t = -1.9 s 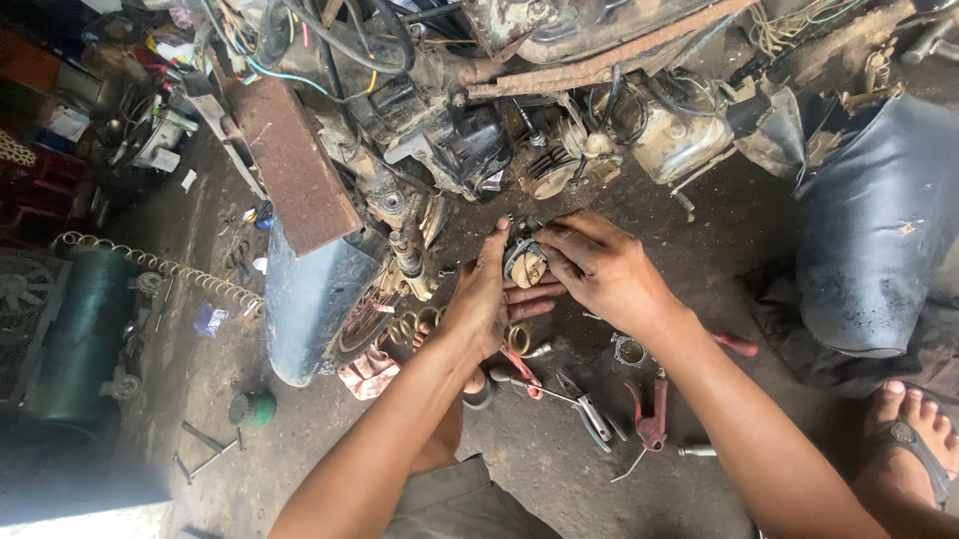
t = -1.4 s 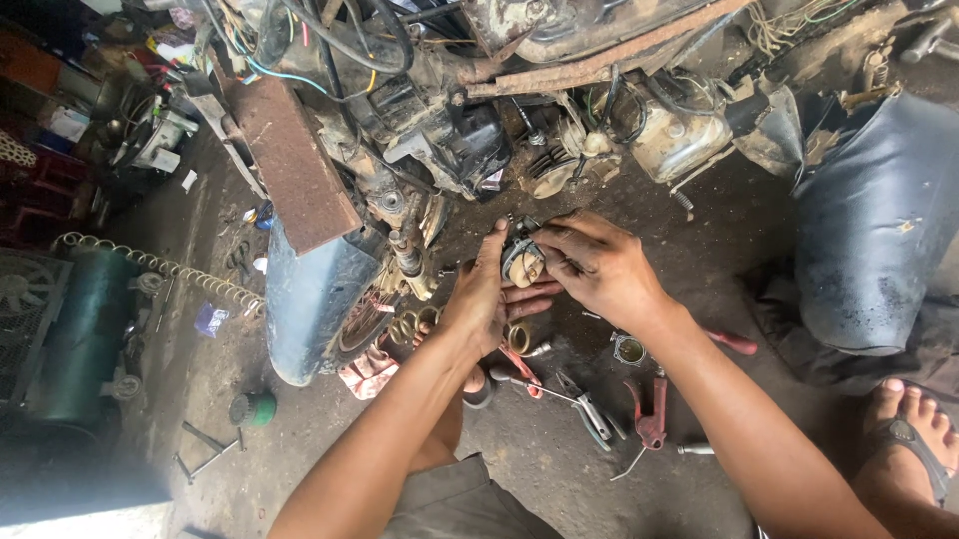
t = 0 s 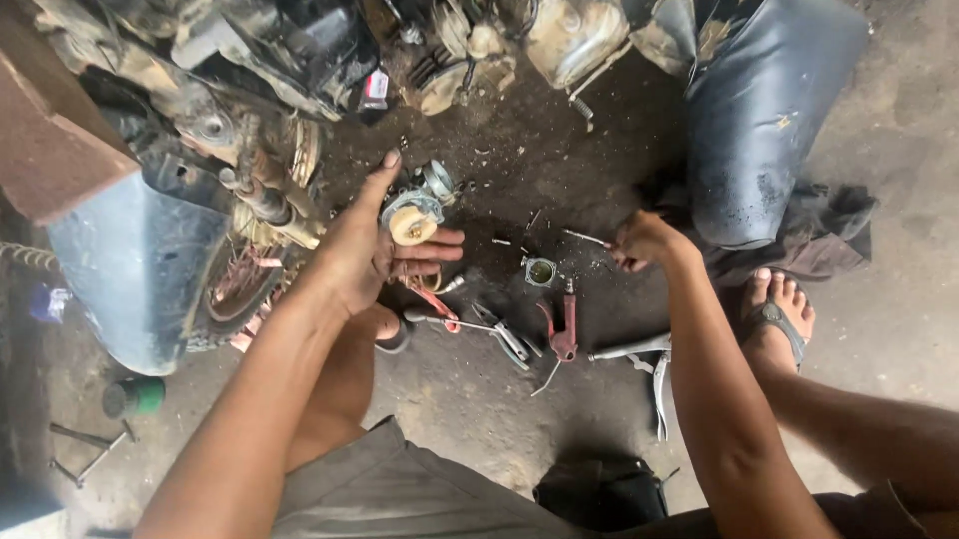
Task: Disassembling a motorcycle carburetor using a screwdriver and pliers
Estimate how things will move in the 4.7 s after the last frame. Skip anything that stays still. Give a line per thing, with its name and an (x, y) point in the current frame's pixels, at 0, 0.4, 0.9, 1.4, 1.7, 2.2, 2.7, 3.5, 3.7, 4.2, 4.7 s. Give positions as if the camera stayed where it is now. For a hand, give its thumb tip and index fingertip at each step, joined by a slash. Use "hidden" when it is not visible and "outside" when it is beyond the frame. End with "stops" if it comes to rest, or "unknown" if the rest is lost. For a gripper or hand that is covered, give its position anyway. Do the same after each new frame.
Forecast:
metal carburetor body with cream float: (415, 214) (423, 224) (422, 218) (360, 231) (379, 234) (386, 230) (381, 233) stops
thin black rubber gasket ring: (563, 245) (607, 277) stops
left hand: (387, 149)/(447, 210) (402, 158)/(450, 220) (359, 150)/(416, 216) (338, 156)/(373, 179) (331, 170)/(341, 203) (336, 169)/(348, 189) (341, 160)/(363, 184) (325, 169)/(353, 198) (324, 168)/(358, 195) (329, 168)/(360, 197) (324, 183)/(337, 217)
right hand: (615, 255)/(615, 257) (527, 203)/(520, 187) (456, 215)/(439, 200) (386, 251)/(379, 221) (410, 231)/(398, 241) (419, 233)/(401, 236) (405, 258)/(402, 225) (402, 262)/(398, 225) (396, 267)/(395, 225) (397, 263)/(394, 225) (397, 256)/(386, 225)

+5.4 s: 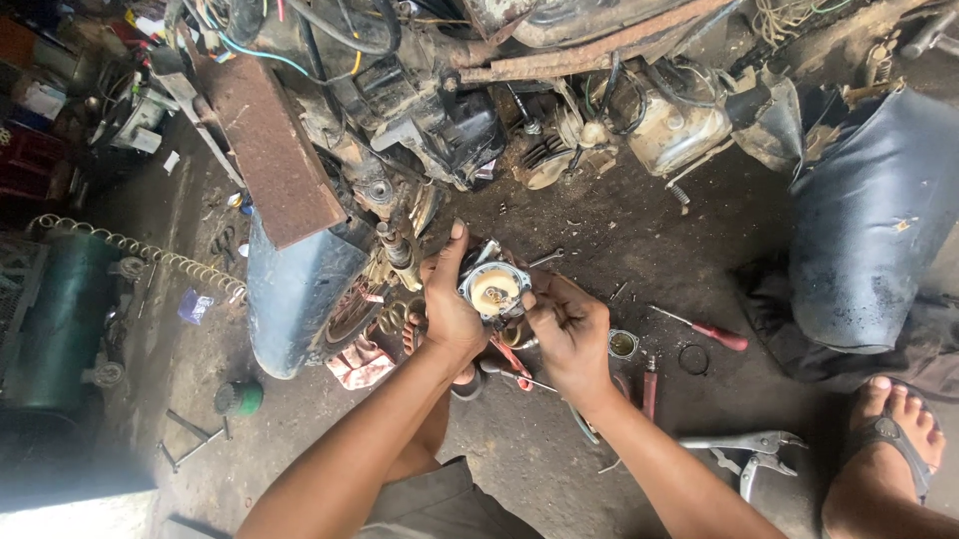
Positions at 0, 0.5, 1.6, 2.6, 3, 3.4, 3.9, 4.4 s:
metal carburetor body with cream float: (494, 289) (495, 291) (494, 285) (470, 280) (470, 280) (464, 277) (418, 279) (413, 297)
combination pliers with dark green handles: (584, 425) (584, 425) (584, 425) (561, 386) (569, 392) (551, 390) (483, 382) (463, 394)
left hand: (451, 239)/(452, 264) (452, 235)/(448, 265) (463, 218)/(460, 245) (422, 221)/(446, 210) (436, 216)/(448, 232) (420, 218)/(417, 256) (375, 242)/(416, 237) (371, 263)/(415, 271)
right hand: (529, 298)/(519, 285) (529, 296)/(518, 303) (517, 289)/(508, 301) (559, 413)/(565, 396) (563, 410)/(584, 378) (551, 394)/(559, 403) (520, 398)/(502, 399) (501, 404)/(475, 428)

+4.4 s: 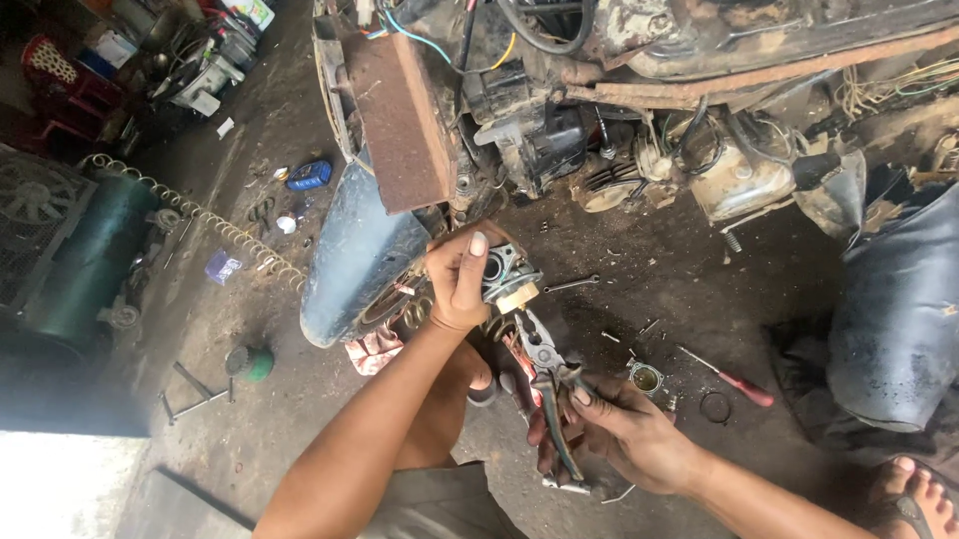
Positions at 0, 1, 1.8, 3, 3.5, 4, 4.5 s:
metal carburetor body with cream float: (508, 279) (517, 280) (519, 282) (532, 290) (540, 293) stops
combination pliers with dark green handles: (551, 374) (559, 365) (569, 355) (606, 292) (572, 310) stops
left hand: (481, 239)/(509, 256) (493, 237)/(525, 257) (497, 239)/(505, 264) (519, 225)/(504, 255) (512, 228)/(526, 285) (518, 230)/(533, 274) (517, 237)/(531, 272)
right hand: (575, 394)/(540, 414) (579, 391)/(562, 411) (566, 383)/(578, 408) (576, 300)/(579, 296) (558, 306)/(573, 312) (556, 305)/(579, 316) (557, 304)/(579, 319)

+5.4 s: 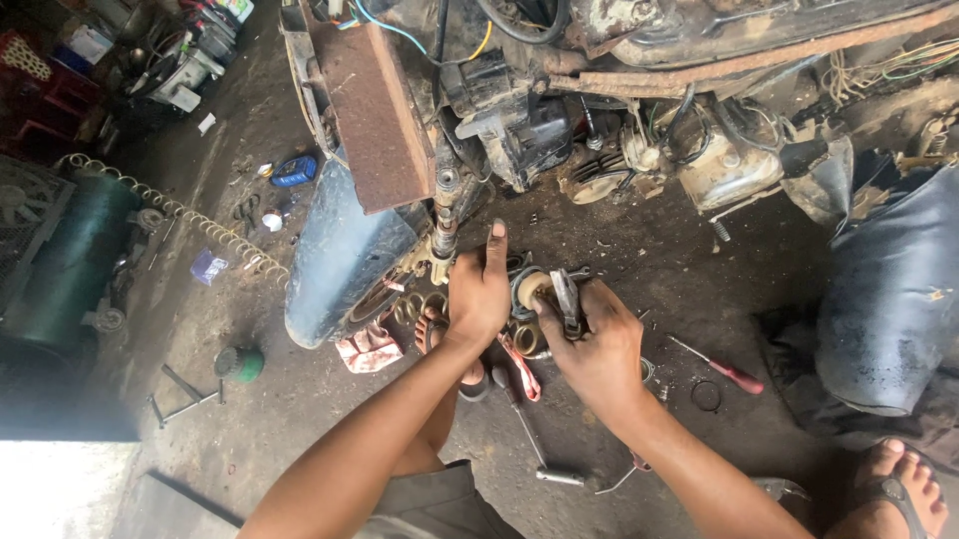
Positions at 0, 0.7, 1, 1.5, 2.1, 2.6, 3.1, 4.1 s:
metal carburetor body with cream float: (529, 290) (529, 290) (530, 289) (528, 285) (530, 285) (522, 280) (515, 277) (503, 288)
combination pliers with dark green handles: (568, 304) (570, 307) (572, 306) (568, 309) (571, 312) (584, 317) (599, 333) (573, 399)
left hand: (501, 234)/(513, 290) (502, 235)/(512, 289) (500, 232)/(511, 285) (498, 233)/(509, 284) (502, 233)/(512, 284) (492, 229)/(503, 281) (478, 225)/(490, 277) (478, 222)/(481, 232)
right hand: (544, 302)/(565, 316) (545, 305)/(557, 304) (539, 302)/(556, 307) (542, 308)/(560, 316) (545, 307)/(558, 313) (555, 309)/(561, 300) (549, 321)/(559, 311) (569, 411)/(578, 406)

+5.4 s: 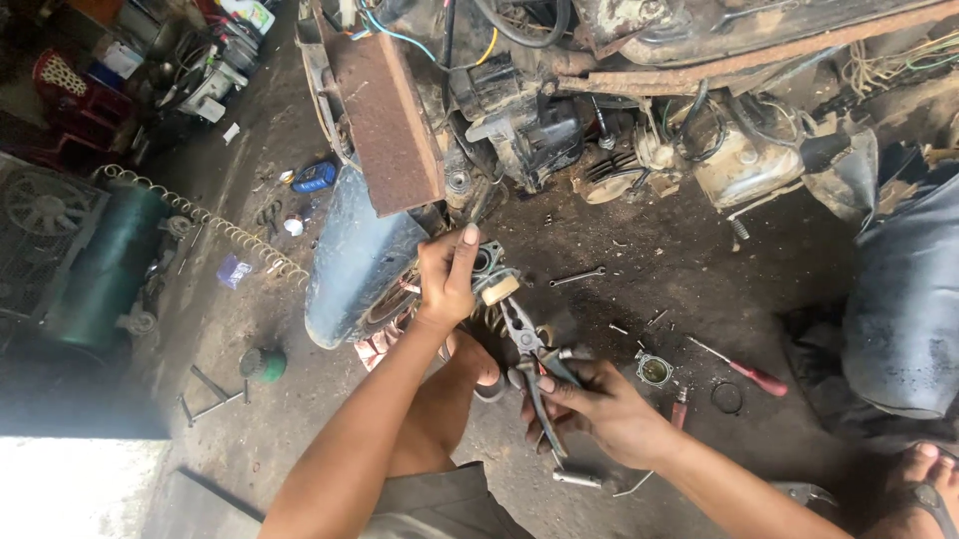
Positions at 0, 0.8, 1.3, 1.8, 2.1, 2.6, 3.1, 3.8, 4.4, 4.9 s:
metal carburetor body with cream float: (493, 274) (506, 280) (513, 284) (514, 291) (535, 301) (541, 357) (572, 316) (570, 305) (533, 284) (543, 294)
combination pliers with dark green handles: (535, 359) (544, 354) (560, 345) (570, 323) (577, 306) (556, 311) (566, 291) (577, 272) (574, 297) (559, 346)
left hand: (472, 231)/(475, 268) (493, 237)/(478, 277) (524, 245)/(517, 244) (525, 261)/(517, 274) (543, 263)/(531, 291) (560, 329)/(558, 344) (556, 288)/(559, 305) (550, 264)/(555, 291) (509, 240)/(502, 255) (526, 247)/(533, 251)
right hand: (538, 384)/(534, 396) (546, 376)/(557, 400) (551, 370)/(564, 394) (576, 340)/(598, 354) (624, 333)/(630, 325) (595, 294)/(603, 286) (585, 311)/(594, 316) (581, 302)/(595, 307) (556, 323)/(557, 345) (568, 368)/(549, 382)

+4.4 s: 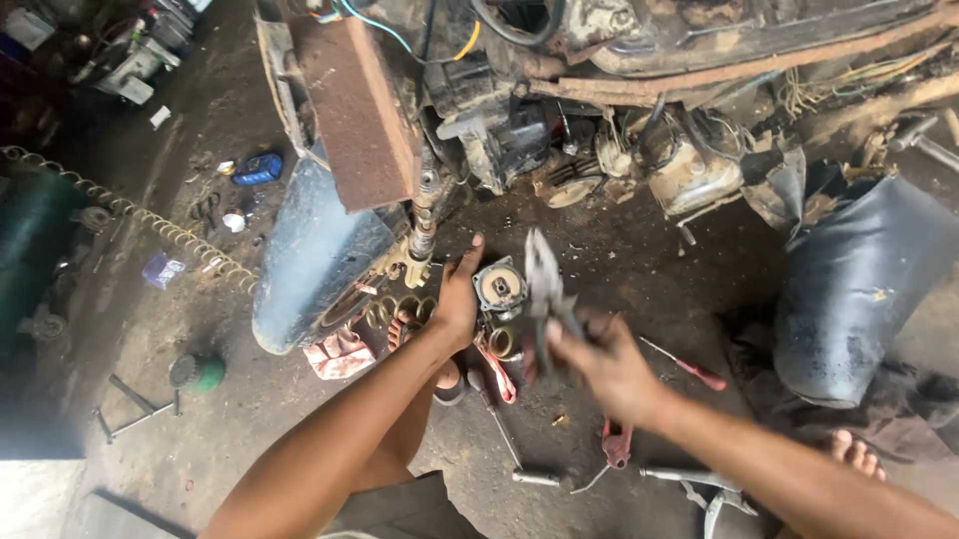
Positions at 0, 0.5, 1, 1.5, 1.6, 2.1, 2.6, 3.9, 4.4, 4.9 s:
metal carburetor body with cream float: (501, 287) (511, 297) (512, 299) (500, 322) (504, 315) (513, 322) (513, 320) (494, 333) (500, 317) (508, 292)
combination pliers with dark green handles: (548, 302) (530, 351) (531, 353) (538, 373) (545, 367) (537, 373) (539, 368) (545, 378) (598, 437) (621, 508)
left hand: (478, 243)/(468, 257) (497, 251)/(499, 254) (495, 248)/(496, 248) (485, 286)/(503, 308) (474, 293)/(497, 297) (508, 270)/(506, 277) (493, 275)/(505, 281) (486, 267)/(485, 281) (496, 284)/(509, 305) (501, 267)/(501, 275)
right hand: (532, 329)/(531, 351) (541, 373)/(520, 387) (539, 374)/(532, 394) (551, 394)/(545, 415) (555, 388)/(552, 417) (543, 386)/(544, 412) (545, 384)/(546, 417) (557, 393)/(554, 407) (605, 454)/(606, 440) (539, 314)/(538, 324)

